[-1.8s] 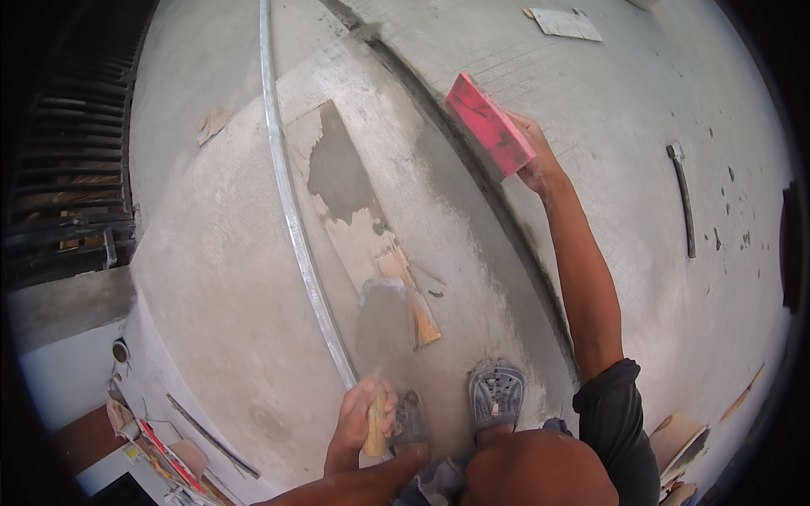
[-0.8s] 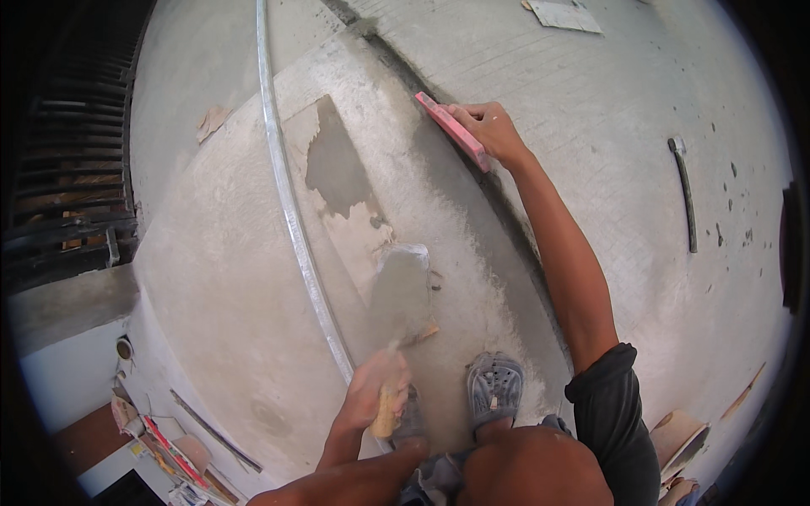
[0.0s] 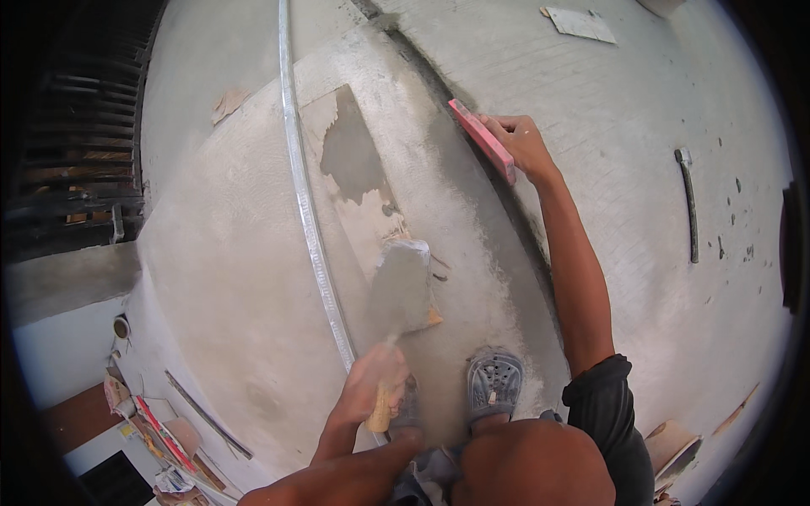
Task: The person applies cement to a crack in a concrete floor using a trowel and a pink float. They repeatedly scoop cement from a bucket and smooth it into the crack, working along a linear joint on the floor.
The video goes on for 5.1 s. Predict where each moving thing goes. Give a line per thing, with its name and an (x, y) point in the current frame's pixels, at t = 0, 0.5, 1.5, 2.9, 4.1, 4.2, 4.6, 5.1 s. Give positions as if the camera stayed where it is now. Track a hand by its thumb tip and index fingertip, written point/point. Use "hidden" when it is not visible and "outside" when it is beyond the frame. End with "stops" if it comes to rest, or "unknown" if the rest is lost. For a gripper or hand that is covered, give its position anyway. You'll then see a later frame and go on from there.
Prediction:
pink float: (482, 140) (546, 280) (565, 289) (469, 233) (410, 194) (405, 226) (455, 330) (470, 325)
trowel with wooden handle: (396, 312) (407, 322) (395, 321) (383, 322) (369, 319) (373, 318) (348, 317) (329, 301)
left hand: (384, 352)/(400, 362) (389, 360)/(403, 371) (374, 360)/(394, 371) (359, 358)/(379, 368) (355, 351)/(374, 361) (357, 351)/(376, 361) (338, 353)/(358, 363) (322, 333)/(341, 346)
right hand: (481, 122)/(479, 124) (548, 259)/(542, 252) (567, 281)/(569, 254) (471, 232)/(477, 208) (417, 179)/(419, 161) (411, 222)/(403, 191) (455, 325)/(442, 293) (454, 308)/(437, 295)

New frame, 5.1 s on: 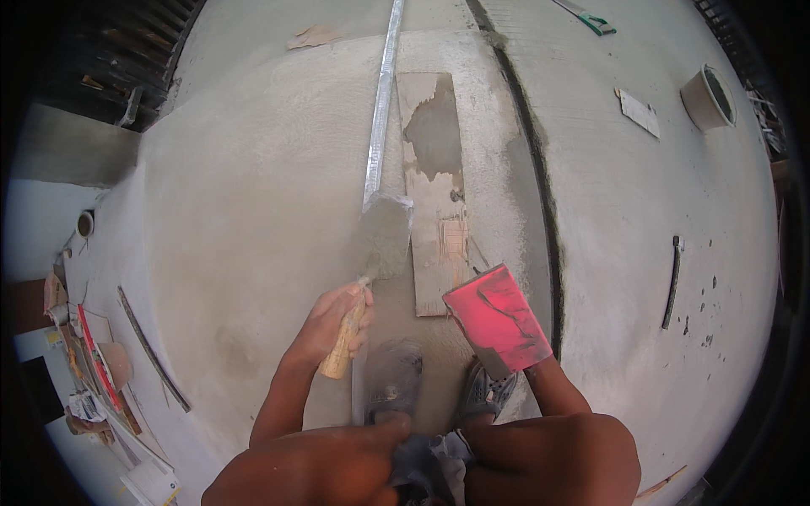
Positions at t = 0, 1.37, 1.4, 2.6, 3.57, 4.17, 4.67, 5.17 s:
pink float: (496, 321) (470, 173) (468, 179) (597, 363) outside outside outside outside
trowel with wooden handle: (373, 262) (383, 292) (381, 291) (512, 278) (663, 315) (570, 467) hidden (747, 354)
left hand: (356, 292)/(369, 311) (360, 321)/(374, 335) (361, 321)/(375, 335) (487, 298)/(476, 305) (618, 352)/(630, 289) (541, 490)/(543, 478) unknown
right hand: (488, 302)/(470, 288) (483, 160)/(486, 151) (485, 159)/(488, 151) (601, 369)/(603, 350) outside outside outside outside

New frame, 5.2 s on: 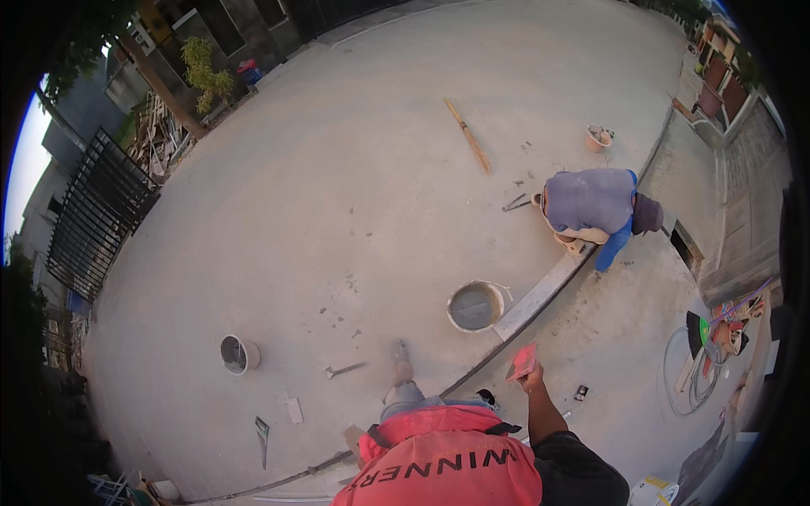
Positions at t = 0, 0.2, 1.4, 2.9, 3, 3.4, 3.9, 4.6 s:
pink float: (523, 362) (514, 373) (521, 210) (584, 127) (584, 125) (579, 115) (578, 114) (585, 115)
trowel with wooden handle: (356, 440) (331, 378) hidden (614, 103) (618, 106) (617, 127) (619, 146) (608, 186)
left hand: (368, 444)/(373, 449) (339, 387)/(344, 392) (428, 136)/(423, 140) (613, 99)/(607, 96) (617, 102)/(611, 99) (617, 120)/(612, 117) (617, 139)/(612, 136) (605, 181)/(603, 179)
right hand: (530, 354)/(522, 356) (524, 371)/(515, 369) (532, 207)/(527, 207) (585, 130)/(584, 134) (585, 129)/(584, 132) (580, 120)/(579, 121) (578, 119)/(578, 118) (586, 122)/(585, 122)

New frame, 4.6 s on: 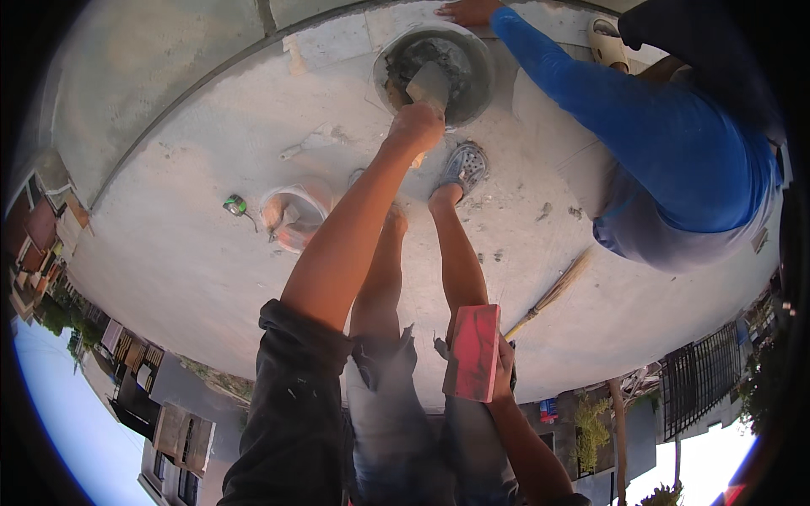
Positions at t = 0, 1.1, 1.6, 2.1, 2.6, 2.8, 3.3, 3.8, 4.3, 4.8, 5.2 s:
pink float: (473, 353) (482, 359) (485, 356) (493, 359) (473, 498) outside outside outside (684, 462) (739, 426) hidden
trowel with wooden handle: (428, 95) (448, 79) (438, 103) (401, 152) (353, 446) outside outside (610, 492) (667, 466) (738, 413) hidden
left hand: (438, 115)/(425, 121) (449, 111)/(442, 115) (416, 121)/(405, 114) (382, 187)/(375, 183) (346, 466)/(349, 452) outside outside (589, 504)/(590, 494) (654, 480)/(658, 470) (733, 426)/(735, 415) unknown
right hand: (483, 334)/(470, 327) (492, 344)/(472, 337) (496, 340)/(479, 332) (500, 345)/(484, 337) outside/(481, 486) outside outside outside/(626, 500) (693, 463)/(693, 453) unknown

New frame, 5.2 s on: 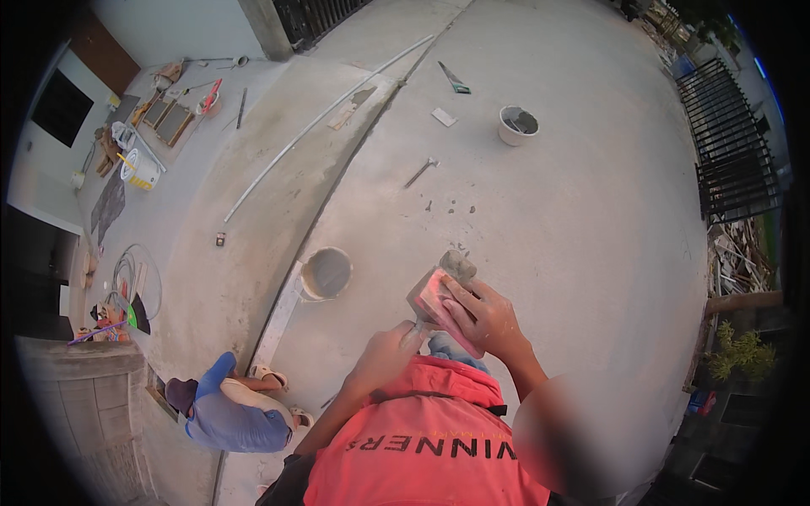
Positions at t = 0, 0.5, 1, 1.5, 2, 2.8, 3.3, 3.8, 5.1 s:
pink float: (445, 311) (420, 168) (356, 105) (348, 71) (365, 42) (363, 38) (351, 16) (341, 14) (354, 43)
trowel with wooden handle: (423, 306) (384, 197) (292, 124) (280, 77) (280, 45) (293, 23) (264, 31) (260, 37) (296, 32)
left hand: (422, 337)/(415, 333) (387, 223)/(384, 229) (286, 142)/(290, 147) (275, 86)/(279, 90) (274, 50)/(275, 55) (285, 26)/(287, 31) (259, 36)/(261, 39) (256, 42)/(258, 45) (284, 34)/(285, 38)
right hand: (449, 304)/(450, 283) (420, 146)/(409, 158) (359, 96)/(350, 98) (352, 63)/(346, 65) (369, 38)/(368, 39) (370, 33)/(371, 36) (357, 11)/(357, 12) (347, 9)/(346, 11) (360, 39)/(362, 43)

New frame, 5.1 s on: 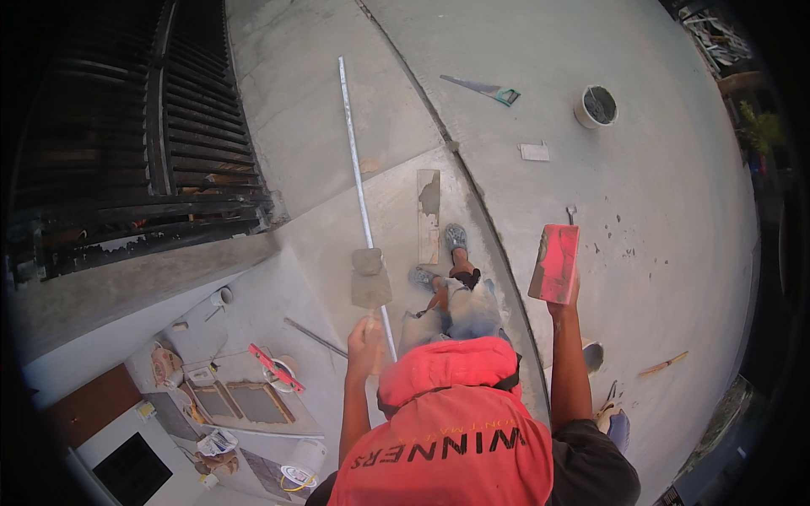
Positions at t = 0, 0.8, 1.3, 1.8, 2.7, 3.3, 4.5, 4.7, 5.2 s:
pink float: (554, 263) (480, 213) (457, 202) (437, 202) (427, 213) (424, 217) stops
trowel with wooden handle: (371, 292) (437, 207) (432, 210) (426, 212) (423, 204) (413, 206) stops
left hand: (376, 325)/(378, 320) (431, 227)/(431, 223) (428, 229)/(428, 226) (426, 223)/(427, 222) (424, 230)/(419, 224) (421, 226)/(417, 224) stops
right hand: (567, 256)/(557, 247) (479, 205)/(473, 206) (458, 199)/(454, 192) (437, 205)/(435, 195) (425, 221)/(425, 211) (470, 187)/(472, 176) (442, 199)/(443, 191) (451, 181)/(455, 171) (443, 183)/(445, 171)

